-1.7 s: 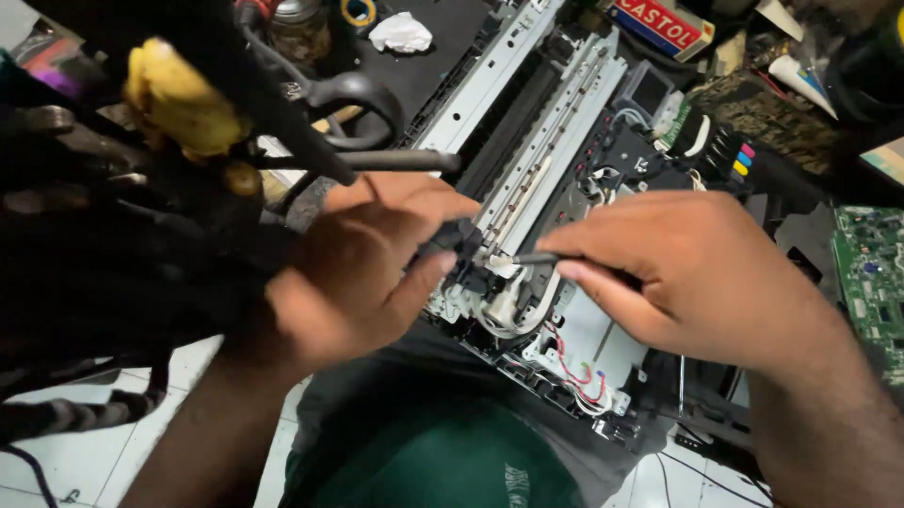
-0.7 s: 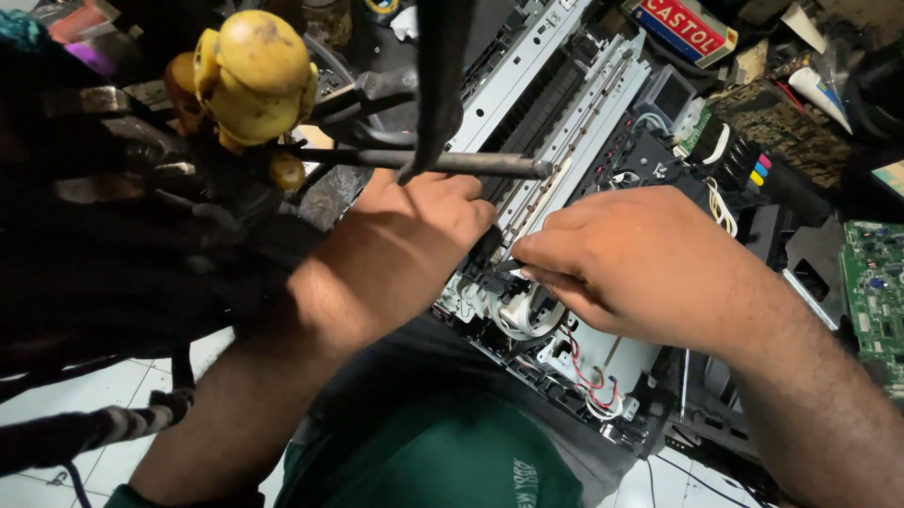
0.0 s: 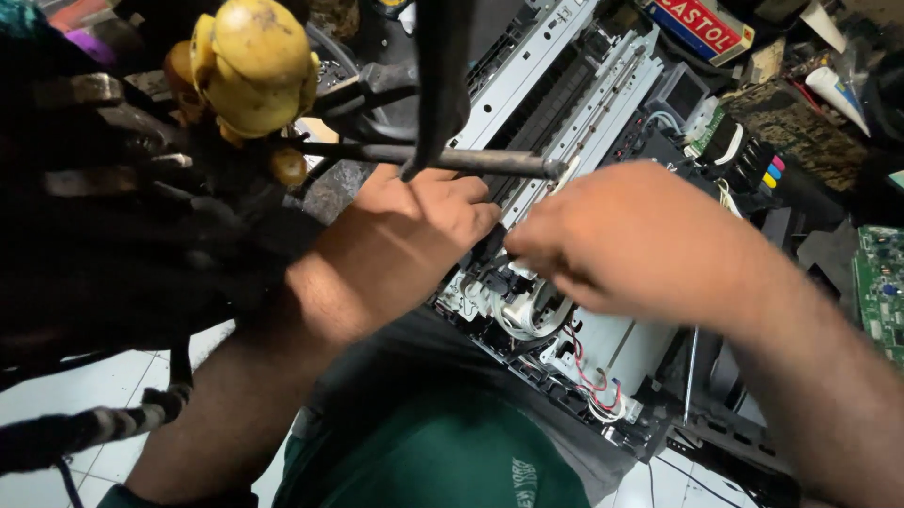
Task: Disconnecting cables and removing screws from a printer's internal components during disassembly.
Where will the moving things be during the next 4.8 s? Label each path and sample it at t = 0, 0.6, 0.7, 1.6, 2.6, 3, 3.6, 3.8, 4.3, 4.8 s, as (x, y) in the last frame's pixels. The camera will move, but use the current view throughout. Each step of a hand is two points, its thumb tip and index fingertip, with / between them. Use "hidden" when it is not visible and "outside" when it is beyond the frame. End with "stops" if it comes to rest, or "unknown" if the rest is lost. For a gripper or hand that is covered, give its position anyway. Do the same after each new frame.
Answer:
black and red multi-bit screwdriver: (508, 257) (508, 243) (508, 242) (557, 270) (534, 269) (529, 255) (708, 398) (703, 408) (742, 406) outside
black plastic cover: (480, 251) (476, 256) (476, 255) (485, 258) (489, 252) (487, 250) (635, 365) (665, 366) (642, 361) (788, 341)
left hand: (467, 215)/(478, 219) (433, 254)/(479, 237) (447, 266)/(477, 239) (481, 231)/(501, 229) (471, 228)/(523, 202) (484, 254)/(525, 211) (659, 385)/(690, 299) (697, 400)/(727, 322) (633, 375)/(695, 317) (620, 388)/(679, 321)
right hand: (556, 260)/(569, 271) (518, 237)/(558, 246) (523, 235)/(529, 248) (582, 285)/(617, 294) (586, 281)/(583, 284) (568, 269)/(576, 298) (740, 399)/(698, 355) (723, 418)/(708, 384) (777, 404)/(721, 388) (901, 389)/(883, 387)

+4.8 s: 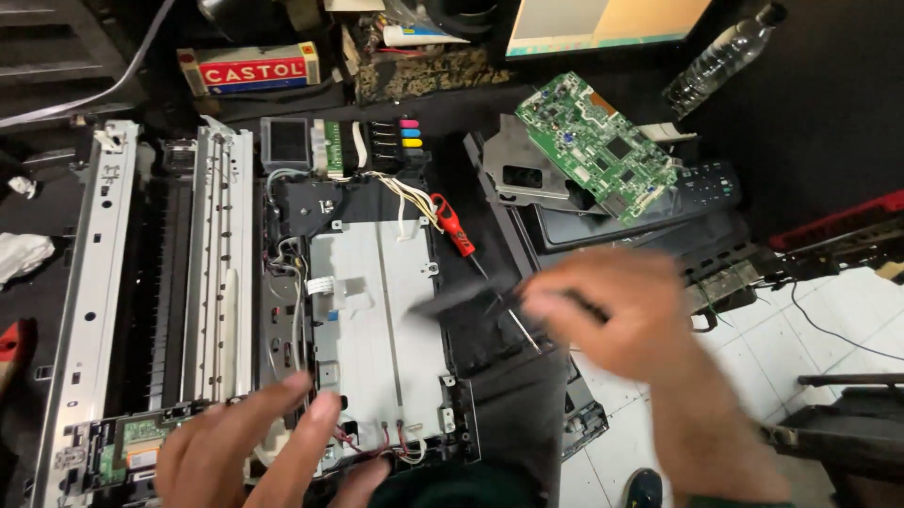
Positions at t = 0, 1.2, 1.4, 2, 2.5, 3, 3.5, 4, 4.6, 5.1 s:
black and red multi-bit screwdriver: (586, 306) (529, 300) (434, 310) (455, 310) (487, 305) (480, 306) (454, 319) stops
black plastic cover: (463, 301) (440, 287) (388, 279) (368, 286) stops
left hand: (378, 457)/(331, 395) outside outside outside outside outside outside outside/(18, 503) outside/(52, 479) outside/(49, 487)
right hand: (533, 287)/(527, 292) (499, 285)/(486, 278) (451, 310)/(413, 297) (437, 231)/(424, 217) (464, 246)/(455, 225) (452, 256)/(456, 240) (454, 291)/(449, 264) (475, 266)/(471, 252) (455, 275)/(457, 264) (466, 278)/(471, 285)

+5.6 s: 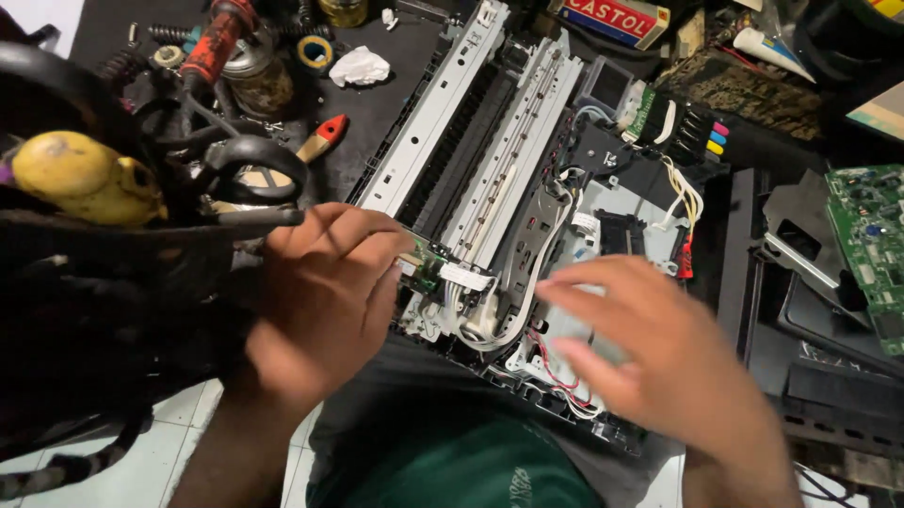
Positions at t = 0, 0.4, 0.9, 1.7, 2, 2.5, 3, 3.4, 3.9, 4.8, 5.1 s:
black and red multi-bit screwdriver: (670, 325) (670, 325) (670, 325) (670, 325) (670, 325) (670, 325) (670, 325) (670, 325) (708, 327) (538, 297) (464, 306)
left hand: (395, 268)/(413, 249) (368, 261)/(399, 249) (398, 287)/(392, 246) (387, 270)/(386, 247) (398, 278)/(384, 252) (333, 226)/(330, 236) (404, 295)/(406, 237) (434, 300)/(439, 261) (431, 302)/(428, 275) (390, 277)/(396, 257) (402, 294)/(399, 265)
right hand: (565, 337)/(555, 285) (585, 286)/(576, 271) (431, 315)/(419, 279) (429, 319)/(420, 279) (432, 324)/(418, 276) (434, 321)/(421, 278) (549, 289)/(536, 225) (686, 296)/(704, 277) (731, 299)/(713, 271) (557, 315)/(595, 341) (484, 326)/(518, 339)

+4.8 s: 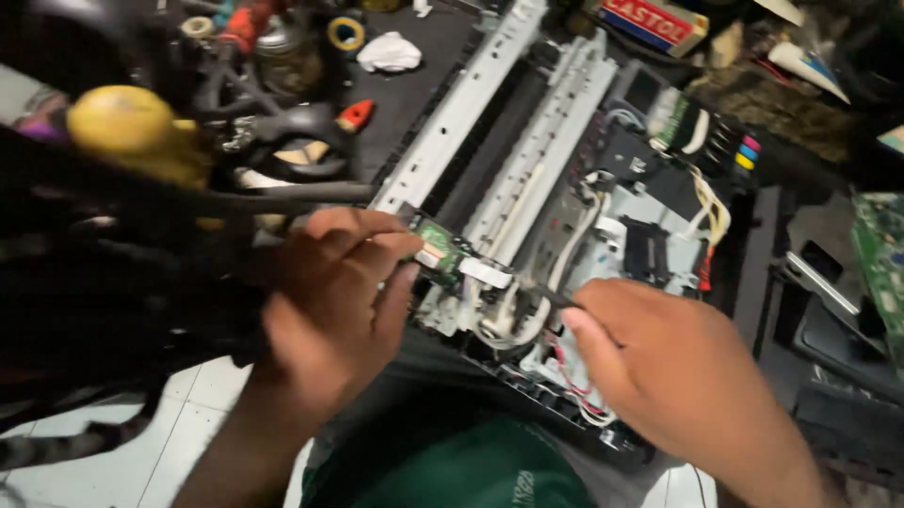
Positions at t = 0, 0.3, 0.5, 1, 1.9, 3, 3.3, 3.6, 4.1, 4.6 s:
black and red multi-bit screwdriver: (559, 299) (481, 302) (478, 296) (478, 296) (477, 298) (466, 292) (478, 308) (541, 311) (567, 275) (601, 269)
left hand: (413, 266)/(420, 248) (419, 285)/(419, 256) (424, 290)/(417, 248) (423, 288)/(417, 237) (416, 278)/(417, 256) (415, 274)/(437, 229) (421, 280)/(434, 243) (424, 290)/(429, 254) (420, 291)/(428, 263) (404, 301)/(412, 266)
right hand: (576, 318)/(613, 347) (499, 324)/(533, 339) (498, 317)/(533, 334) (493, 322)/(526, 338) (496, 326)/(524, 340) (487, 320)/(513, 326) (489, 338)/(526, 334) (505, 349)/(515, 313) (521, 281)/(512, 276) (467, 277)/(468, 279)

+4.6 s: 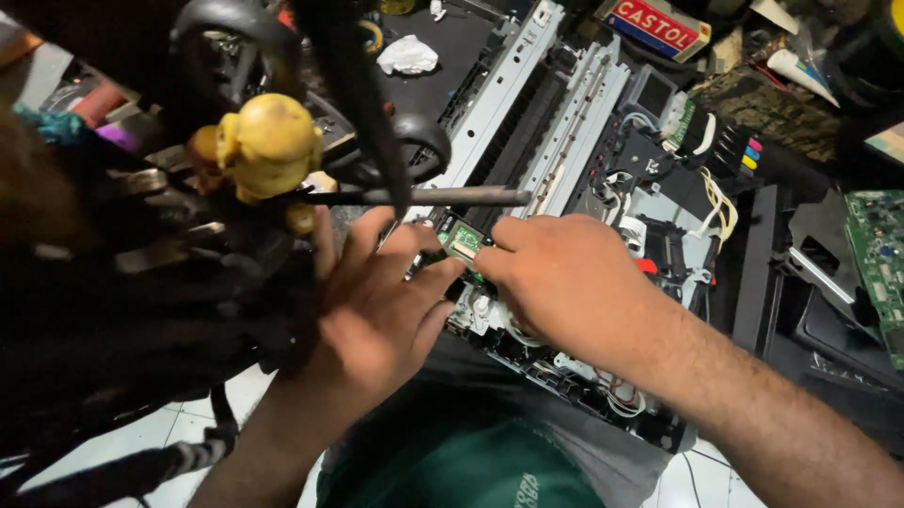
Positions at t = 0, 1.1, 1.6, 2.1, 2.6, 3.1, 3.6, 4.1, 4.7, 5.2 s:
black and red multi-bit screwdriver: (638, 268) hidden hidden hidden (771, 332) (744, 311) (633, 275) (702, 371) (787, 446) (716, 406)
small green circuit board with ribbon cable: (465, 244) (587, 202) (728, 243) (689, 282) (699, 288) stops
left hand: (443, 304)/(457, 269) (458, 317)/(475, 253) (507, 321)/(537, 275) (494, 305)/(509, 265) (626, 332)/(624, 306) (694, 338)/(670, 322) (620, 259)/(588, 279) (609, 264)/(589, 274) (447, 356)/(465, 334) (614, 402)/(664, 353)
right hand: (500, 279)/(501, 281) (602, 255)/(610, 250) (729, 235)/(759, 257) (694, 259)/(735, 286) (759, 221)/(758, 235) (739, 190)/(740, 236) (610, 296)/(595, 274) (613, 302)/(574, 301) (763, 341)/(719, 329) (719, 280)/(707, 230)

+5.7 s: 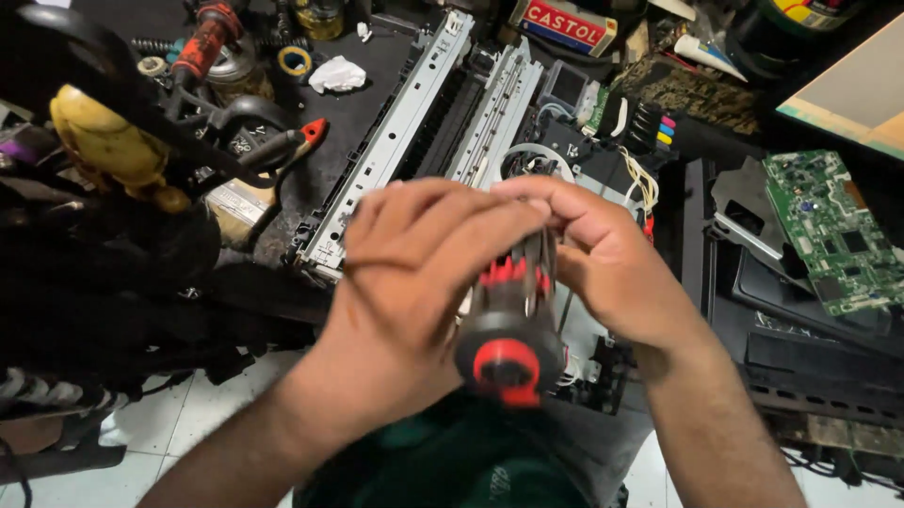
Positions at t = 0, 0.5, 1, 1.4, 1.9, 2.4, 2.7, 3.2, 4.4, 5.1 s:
black and red multi-bit screwdriver: (511, 303) (574, 237) (590, 261) (586, 186) (611, 211) (619, 215) (617, 267) (585, 285) (529, 348) (702, 362)
left hand: (535, 292)/(537, 213) (507, 306)/(518, 162) (447, 282)/(438, 244) (609, 268)/(563, 146) (616, 308)/(571, 204) (608, 286)/(579, 198) (438, 244)/(460, 249) (430, 244)/(435, 252) (445, 234)/(446, 241) (445, 235)/(448, 243)
right hand: (514, 253)/(495, 207) (492, 262)/(492, 231) (481, 263)/(478, 253) (519, 265)/(495, 263) (476, 273)/(475, 275) (503, 269)/(502, 252) (512, 263)/(519, 254) (487, 281)/(498, 272) (470, 277)/(473, 282) (601, 285)/(614, 286)

